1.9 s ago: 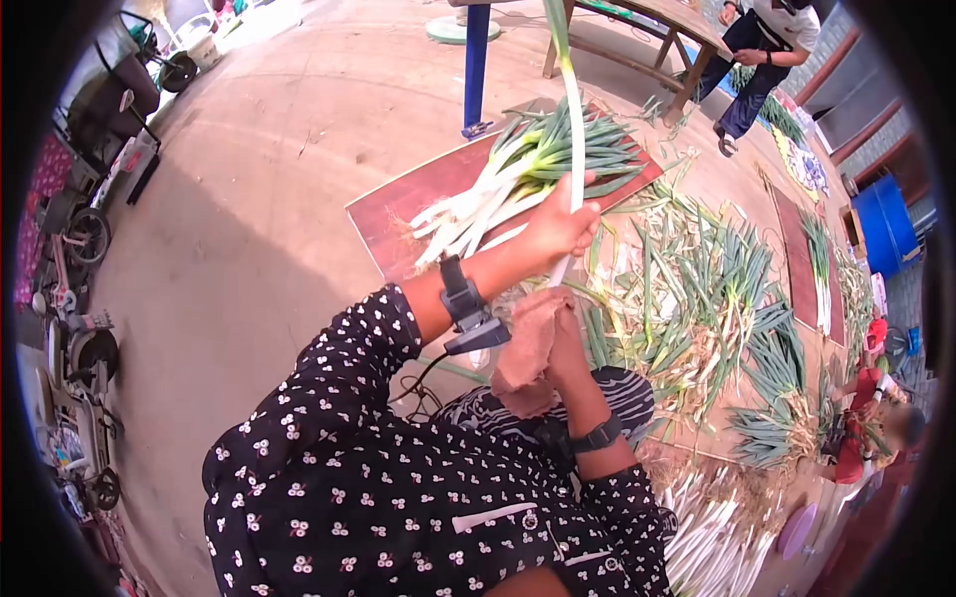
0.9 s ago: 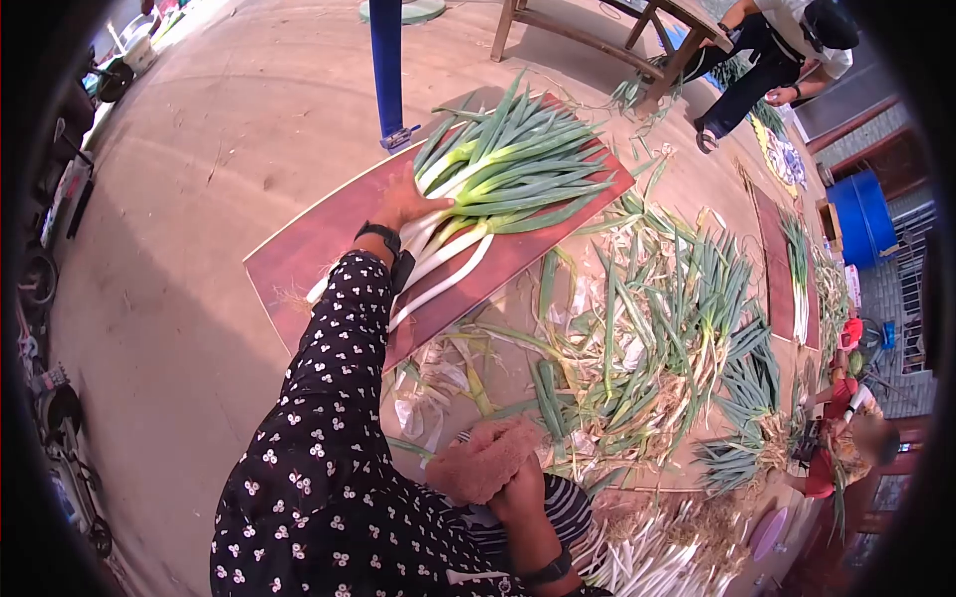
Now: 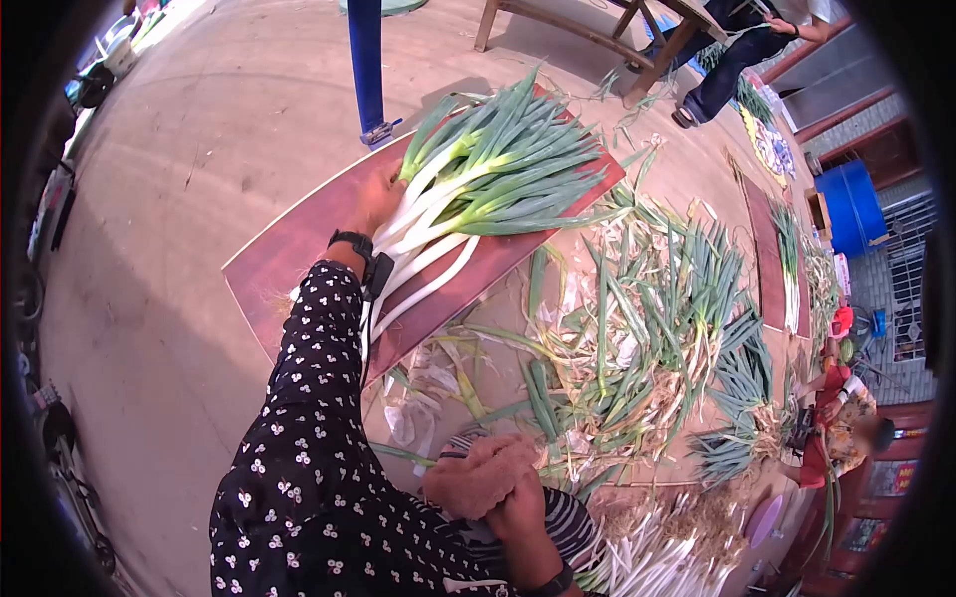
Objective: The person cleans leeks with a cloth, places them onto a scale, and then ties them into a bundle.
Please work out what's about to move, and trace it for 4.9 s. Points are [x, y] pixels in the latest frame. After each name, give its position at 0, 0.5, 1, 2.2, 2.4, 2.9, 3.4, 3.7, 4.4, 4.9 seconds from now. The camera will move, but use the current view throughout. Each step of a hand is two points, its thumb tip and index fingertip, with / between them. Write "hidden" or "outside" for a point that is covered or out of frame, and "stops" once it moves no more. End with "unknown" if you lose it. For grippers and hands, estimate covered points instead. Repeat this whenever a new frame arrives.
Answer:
pinkish-brown cloth: [478, 476] [478, 469] [483, 476] outside outside outside outside outside outside outside
leek with white stalk and green leaves: [406, 173] [403, 172] [415, 128] hidden hidden hidden hidden hidden hidden hidden
left hand: [403, 182]/[404, 162] [405, 177]/[399, 158] [422, 137]/[417, 98] outside outside [621, 594]/[623, 595] outside outside outside outside
right hand: [503, 461]/[480, 454] [505, 456]/[482, 450] [513, 459]/[494, 457] outside outside outside outside outside outside outside

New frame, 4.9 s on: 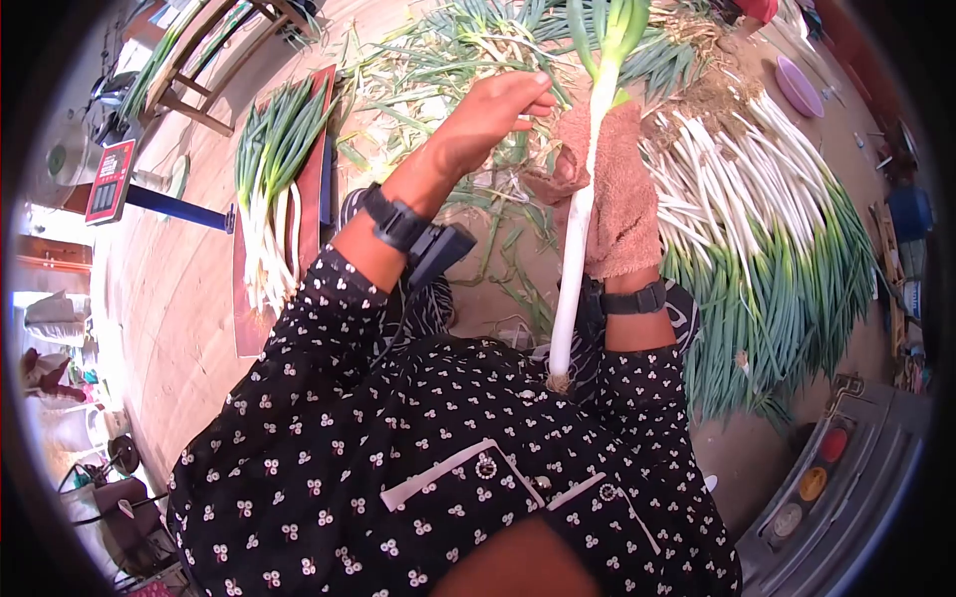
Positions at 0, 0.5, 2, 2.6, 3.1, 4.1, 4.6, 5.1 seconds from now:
pinkish-brown cloth: [612, 194] [416, 254] [229, 269] [284, 267] [260, 261] [813, 299] [821, 301] [804, 305]
leek with white stalk and green leaves: [595, 134] [332, 122] [227, 221] [200, 226] [200, 226] hidden hidden hidden
leek with white stalk and green leaves: hidden hidden hidden hidden hidden hidden [722, 240] [760, 132]
left hand: [545, 85]/[554, 95] [328, 58]/[343, 56] [249, 255]/[241, 244] [250, 275]/[261, 267] [219, 243]/[222, 241] [688, 173]/[687, 170] [702, 224]/[707, 221] [744, 107]/[736, 98]
right hand: [594, 138]/[580, 156] [366, 255]/[378, 254] [224, 285]/[214, 279] [257, 274]/[253, 274] [245, 280]/[241, 281] [831, 268]/[830, 273] [830, 283]/[835, 277] [808, 273]/[813, 273]

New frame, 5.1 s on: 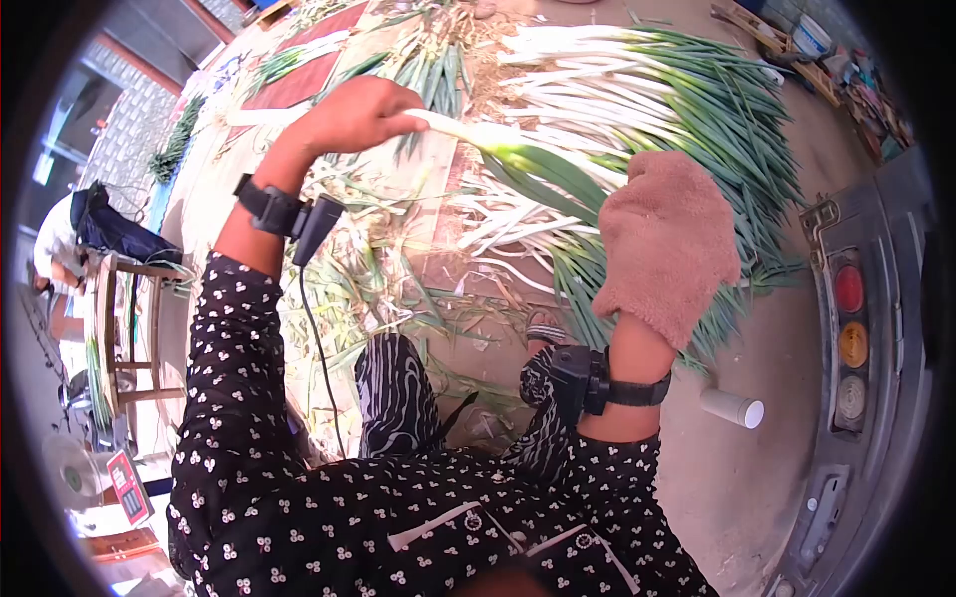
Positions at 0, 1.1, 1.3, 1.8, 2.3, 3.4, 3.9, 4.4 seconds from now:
pinkish-brown cloth: [666, 246] [380, 294] [389, 298] [363, 376] [377, 313] [357, 345] [301, 481] [306, 411]
leek with white stalk and green leaves: [456, 128] [354, 273] [361, 271] [279, 278] [328, 273] [306, 284] [213, 411] [254, 365]
left hand: [420, 126]/[414, 121] [319, 132]/[337, 131] [351, 151]/[361, 149] [228, 151]/[245, 144] [269, 151]/[285, 150] [287, 184]/[293, 196] [180, 309]/[189, 314] [239, 304]/[244, 308]
right hand: [642, 206]/[649, 199] [337, 271]/[355, 255] [342, 292]/[354, 274] [307, 372]/[323, 359] [335, 312]/[334, 297] [322, 353]/[334, 345] [256, 484]/[281, 474] [275, 420]/[293, 412]

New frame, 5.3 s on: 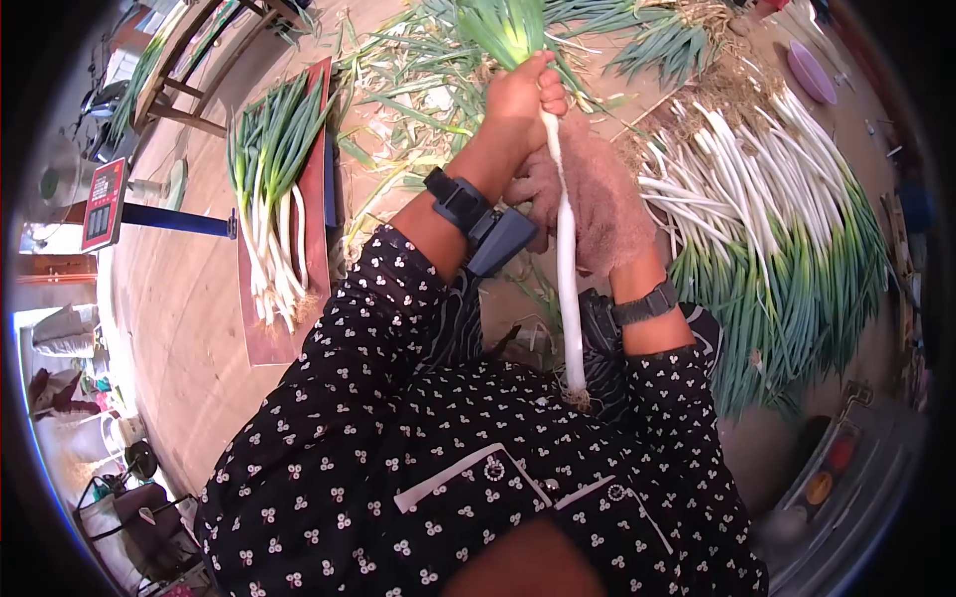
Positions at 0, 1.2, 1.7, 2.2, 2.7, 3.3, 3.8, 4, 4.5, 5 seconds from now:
pinkish-brown cloth: [590, 194] [579, 232] [585, 213] [535, 272] [554, 198] [495, 199] [513, 200] [477, 198] [423, 176] [558, 170]
leek with white stalk and green leaves: [554, 146] [530, 138] [550, 150] [465, 121] [517, 127] [220, 153] [235, 216] [238, 224] stops
left hand: [537, 50]/[548, 54] [522, 57]/[526, 62] [570, 79]/[567, 86] [410, 33]/[423, 35] [506, 51]/[515, 57] [184, 95]/[163, 94] [249, 235]/[239, 224] [265, 260]/[255, 251] [309, 181]/[302, 166] [581, 125]/[588, 103]
right hand: [549, 127]/[536, 171] [529, 191]/[533, 213] [535, 198]/[542, 183] [503, 220]/[484, 233] [536, 155]/[518, 170] [450, 184]/[460, 155] [500, 220]/[490, 210] [473, 231]/[454, 222] [394, 193]/[390, 156] [479, 122]/[497, 92]

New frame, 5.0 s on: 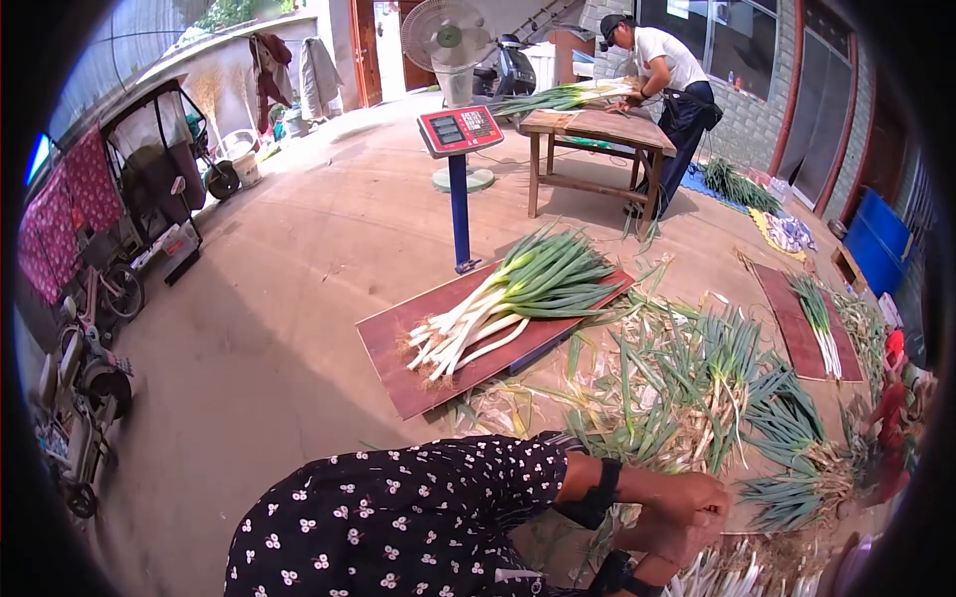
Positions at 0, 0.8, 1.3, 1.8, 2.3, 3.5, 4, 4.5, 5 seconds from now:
pinkish-brown cloth: [672, 530] [665, 497] outside outside outside [586, 431] [480, 394] [498, 326] [501, 310]
leek with white stalk and green leaves: hidden hidden hidden outside outside [600, 335] [479, 211] [527, 214] [492, 278]
left hand: [702, 521]/[717, 513] [702, 463]/[704, 467] [720, 568]/[714, 572] outside outside [636, 286]/[648, 305] [495, 159]/[509, 169] [530, 226]/[534, 223] [469, 308]/[477, 294]
right hand: [678, 474]/[699, 470] [663, 464]/[682, 453] [703, 594]/[711, 587] outside outside [580, 373]/[583, 356] [460, 393]/[458, 384] [481, 318]/[485, 309] [478, 297]/[490, 296]

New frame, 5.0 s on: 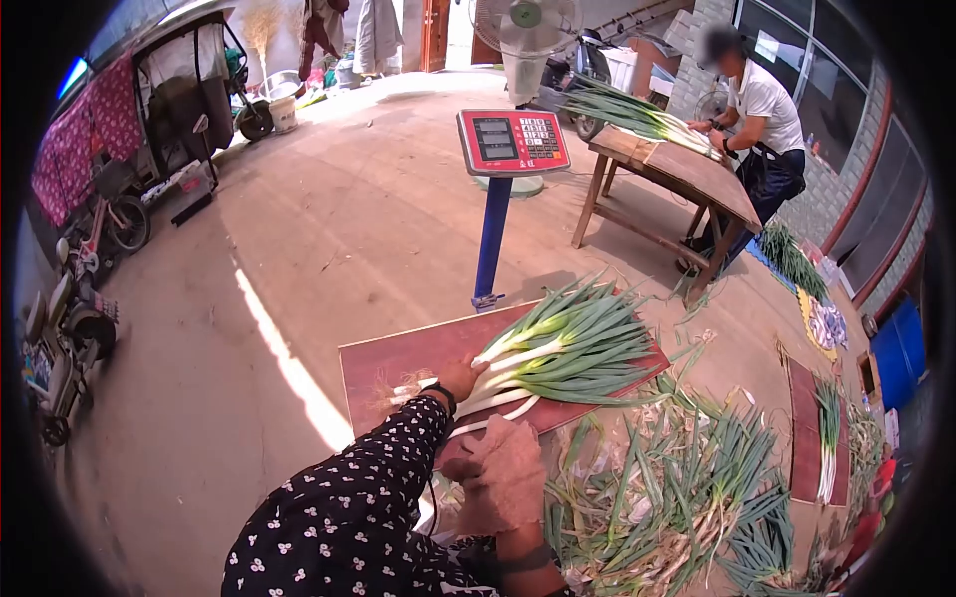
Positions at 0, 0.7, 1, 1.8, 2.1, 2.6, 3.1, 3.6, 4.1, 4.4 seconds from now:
pinkish-brown cloth: [499, 475] [498, 488] [500, 515] outside hidden hidden hidden hidden hidden hidden
left hand: [471, 381]/[486, 364] [496, 402]/[499, 385] [525, 434]/[534, 425] outside outside outside outside unknown
right hand: [472, 448]/[490, 447] [461, 464]/[476, 467] [474, 491]/[482, 488] unknown

